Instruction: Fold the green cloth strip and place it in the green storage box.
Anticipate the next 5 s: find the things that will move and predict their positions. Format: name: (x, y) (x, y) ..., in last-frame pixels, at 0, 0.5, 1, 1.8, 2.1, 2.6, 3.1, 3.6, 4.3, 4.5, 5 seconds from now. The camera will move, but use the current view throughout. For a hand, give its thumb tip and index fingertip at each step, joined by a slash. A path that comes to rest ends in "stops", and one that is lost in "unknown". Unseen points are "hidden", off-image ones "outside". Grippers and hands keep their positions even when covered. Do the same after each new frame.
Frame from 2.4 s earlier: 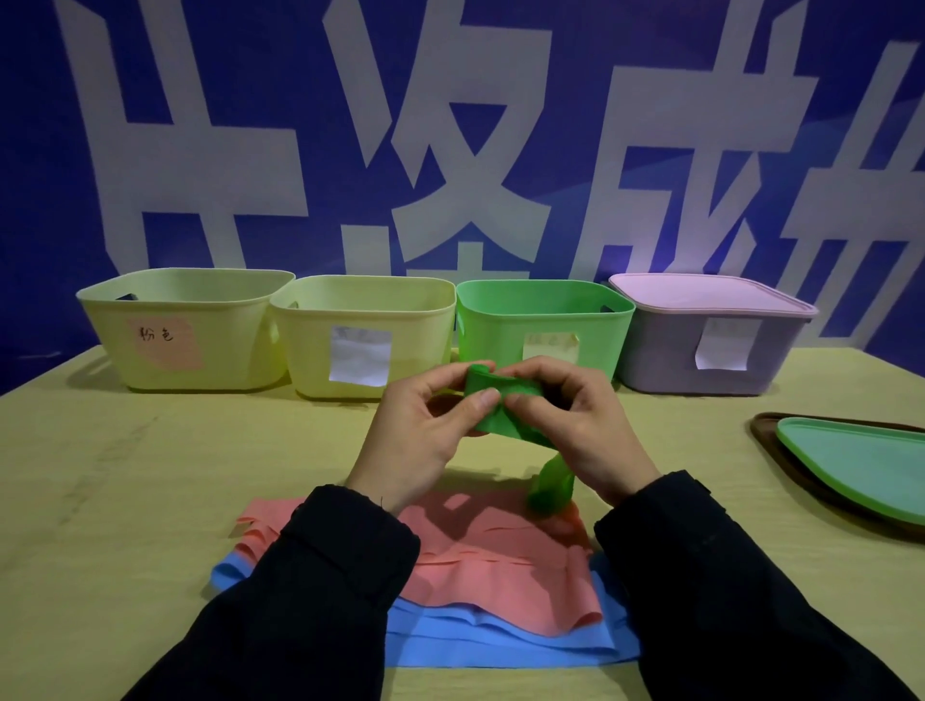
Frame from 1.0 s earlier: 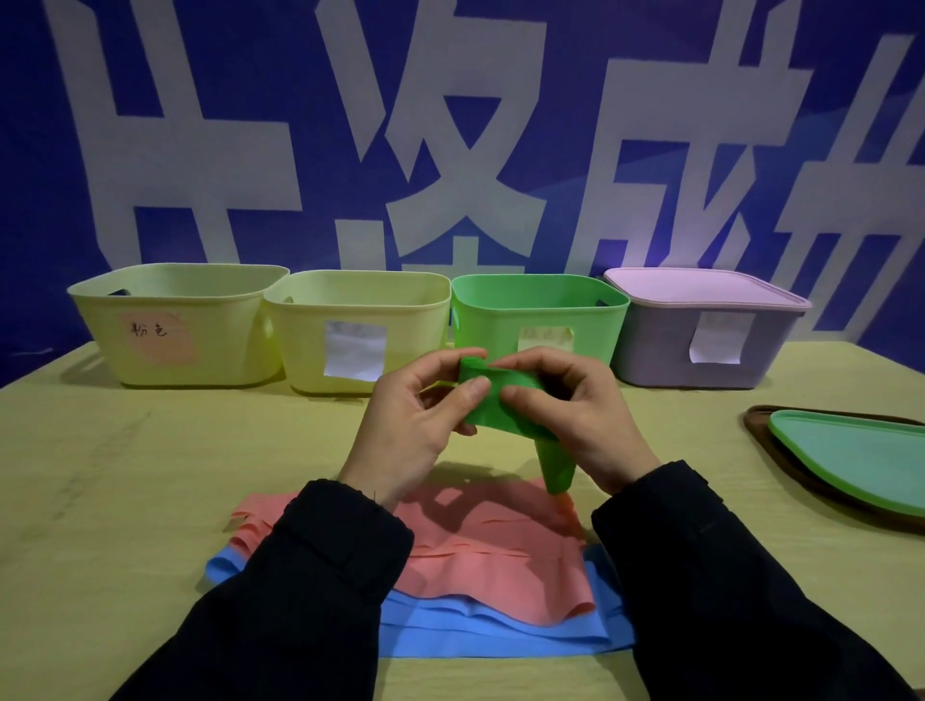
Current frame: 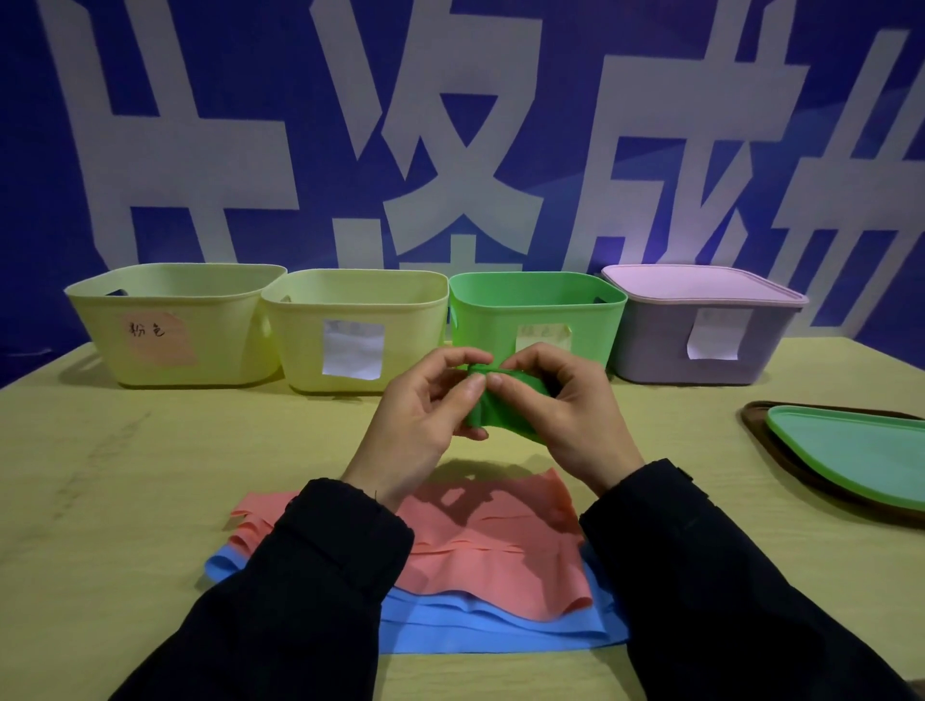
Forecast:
green cloth strip: (500, 402) (494, 407) (499, 409) (492, 379) (495, 376) (488, 383) (490, 383) (495, 378) (486, 381) (484, 379) (478, 381)
left hand: (482, 382)/(495, 363) (484, 385)/(483, 359) (470, 375)/(486, 349) (459, 362)/(451, 334) (454, 359)/(456, 331) (467, 372)/(456, 350) (465, 369)/(476, 339) (478, 376)/(470, 341) (476, 373)/(473, 351) (474, 376)/(464, 343) (461, 370)/(468, 340)
right hand: (490, 380)/(499, 385) (488, 380)/(499, 383) (486, 387)/(500, 401) (512, 375)/(513, 378) (521, 360)/(515, 378) (497, 388)/(494, 380) (501, 377)/(488, 379) (510, 371)/(490, 377) (493, 379)/(489, 386) (498, 374)/(493, 392) (489, 380)/(488, 388)

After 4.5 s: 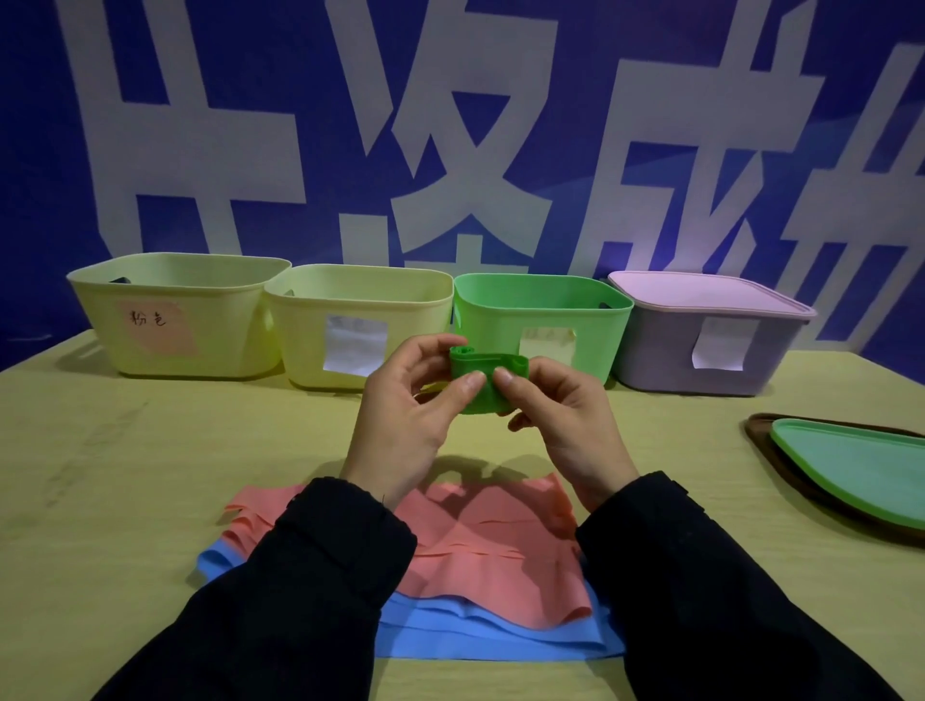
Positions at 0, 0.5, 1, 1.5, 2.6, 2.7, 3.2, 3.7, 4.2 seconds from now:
green cloth strip: (487, 380) (481, 382) (489, 383) (489, 388) (524, 324) (531, 308) hidden hidden hidden
green box lid: (860, 468) (860, 468) (860, 468) (860, 468) (860, 468) (860, 468) (860, 468) (860, 468) outside
left hand: (477, 377)/(468, 343) (465, 371)/(472, 340) (482, 381)/(489, 349) (484, 380)/(486, 353) (512, 317)/(512, 312) (518, 303)/(516, 297) (513, 292)/(519, 288) (556, 346)/(564, 348) (751, 467)/(744, 462)
right hand: (502, 376)/(496, 394) (493, 382)/(491, 390) (496, 381)/(502, 388) (499, 377)/(504, 386) (535, 330)/(546, 320) (541, 313)/(552, 301) (545, 307)/(542, 308) (565, 358)/(561, 357) (823, 490)/(805, 470)

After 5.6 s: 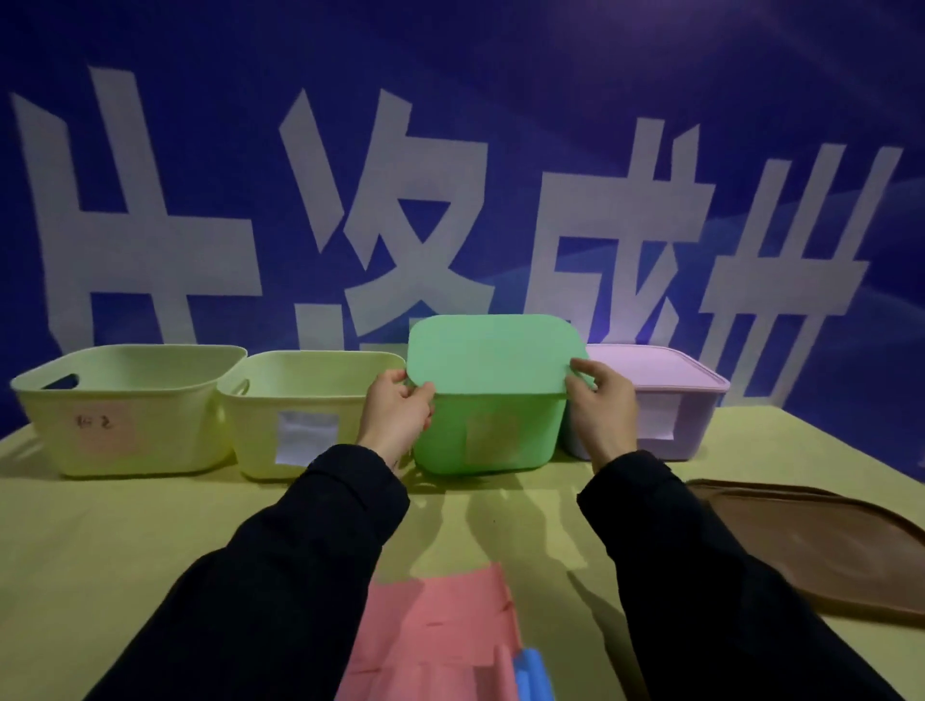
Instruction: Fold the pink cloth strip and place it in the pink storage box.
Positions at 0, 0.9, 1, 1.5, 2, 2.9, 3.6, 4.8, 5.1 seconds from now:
green box lid: (496, 354) (481, 367) (481, 366) (481, 372) (478, 373) (487, 377) stops
pink cloth strip: (431, 607) (431, 607) (431, 607) (431, 607) (431, 607) (431, 607) outside (403, 566) (406, 555)
left hand: (426, 384)/(407, 369) (438, 393)/(424, 367) (438, 391)/(428, 368) (447, 407)/(441, 372) (451, 403)/(440, 383) (423, 459)/(422, 471) (205, 618)/(169, 627) (423, 463)/(429, 455) (422, 485)/(428, 480)
right hand: (568, 376)/(569, 363) (539, 375)/(542, 372) (540, 375)/(544, 372) (535, 375)/(545, 381) (497, 371)/(506, 380) (446, 468)/(449, 482) (321, 602)/(319, 602) (443, 468)/(437, 478) (442, 468)/(440, 472)

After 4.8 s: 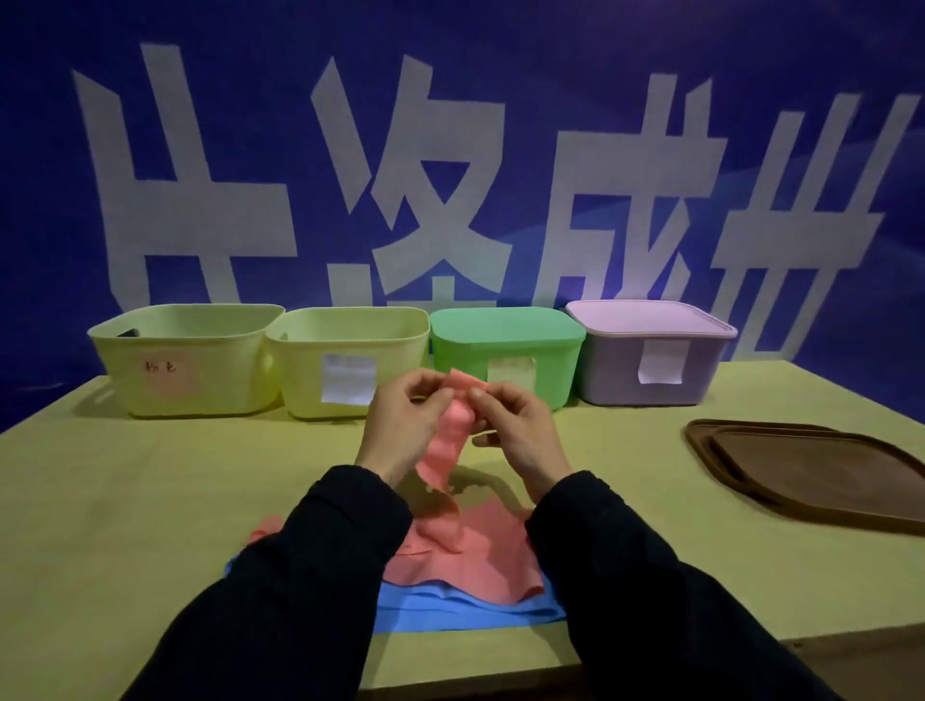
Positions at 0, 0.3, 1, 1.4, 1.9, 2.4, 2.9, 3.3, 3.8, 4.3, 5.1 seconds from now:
pink cloth strip: (448, 437) (452, 448) (444, 455) (451, 454) (448, 457) (448, 455) (449, 456) (452, 450) (462, 469) (468, 438) (481, 430)
left hand: (453, 390)/(458, 382) (452, 412)/(457, 407) (430, 405)/(444, 405) (443, 406)/(449, 402) (441, 411)/(443, 396) (445, 411)/(446, 397) (443, 415)/(449, 404) (441, 406)/(443, 396) (437, 382)/(445, 395) (459, 402)/(448, 403) (454, 399)/(447, 400)
right hand: (471, 394)/(465, 403) (469, 397)/(467, 402) (467, 404)/(449, 409) (460, 408)/(451, 399) (456, 414)/(456, 407) (458, 409)/(460, 407) (458, 408)/(458, 400) (459, 406)/(457, 396) (441, 415)/(445, 408) (466, 397)/(476, 402) (461, 404)/(461, 398)

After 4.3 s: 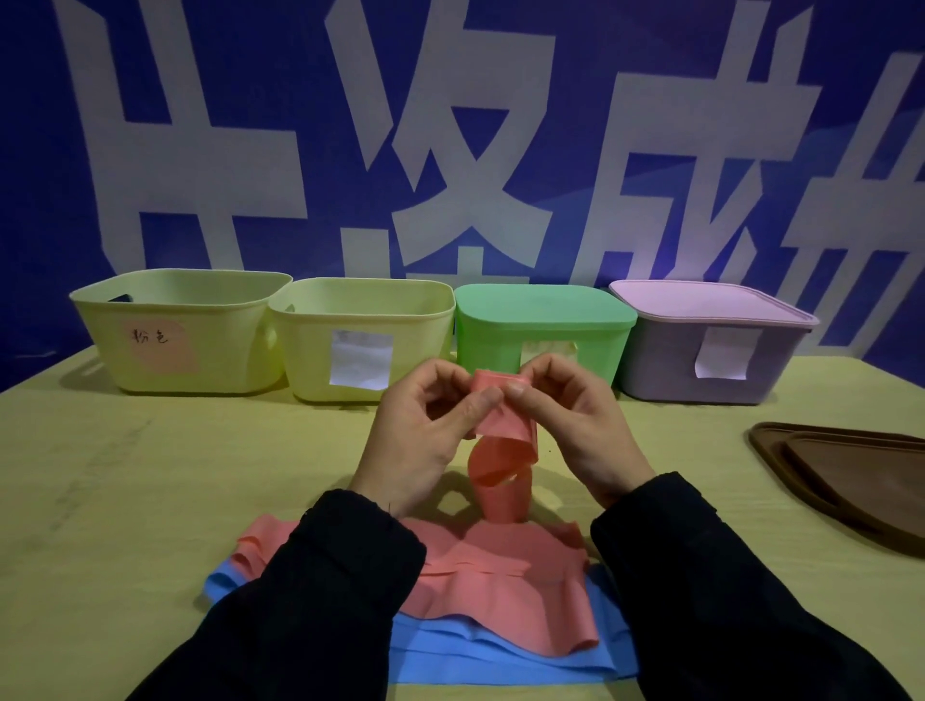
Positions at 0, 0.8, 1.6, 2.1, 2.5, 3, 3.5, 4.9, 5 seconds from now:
pink cloth strip: (503, 437) (519, 428) (524, 427) (522, 427) (527, 436) (526, 438) (519, 424) (506, 421) (509, 420)
left hand: (496, 393)/(480, 394) (491, 390)/(480, 390) (481, 381)/(491, 374) (489, 395)/(488, 369) (500, 394)/(502, 380) (500, 398)/(496, 373) (483, 390)/(476, 355) (473, 373)/(484, 355) (478, 380)/(473, 348)
right hand: (505, 387)/(516, 394) (498, 396)/(498, 389) (494, 411)/(500, 399) (502, 403)/(500, 392) (498, 398)/(499, 393) (499, 398)/(496, 395) (498, 396)/(509, 404) (500, 398)/(512, 418) (500, 397)/(514, 419)

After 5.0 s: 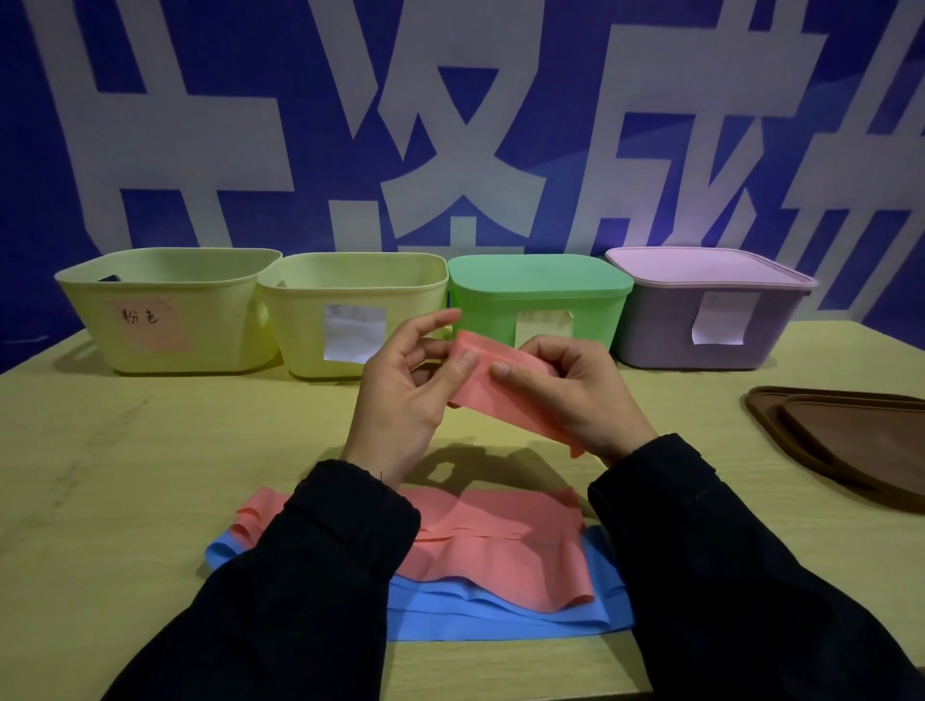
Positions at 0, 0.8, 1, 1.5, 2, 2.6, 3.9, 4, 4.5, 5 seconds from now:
pink cloth strip: (503, 387) (495, 387) (494, 378) (485, 366) (492, 358) (497, 360) (494, 361) (493, 361) (494, 365) (483, 368)
left hand: (470, 348)/(465, 316) (460, 338)/(476, 320) (473, 347)/(461, 320) (453, 333)/(452, 316) (452, 334)/(437, 314) (465, 346)/(464, 318) (477, 356)/(469, 332) (471, 352)/(471, 316) (480, 360)/(482, 332) (484, 364)/(469, 328)
right hand: (493, 365)/(508, 386) (489, 373)/(498, 387) (494, 370)/(509, 385) (498, 369)/(501, 361) (518, 349)/(513, 349) (523, 341)/(514, 346) (512, 348)/(509, 343) (510, 348)/(507, 345) (506, 351)/(503, 348) (498, 359)/(498, 356)

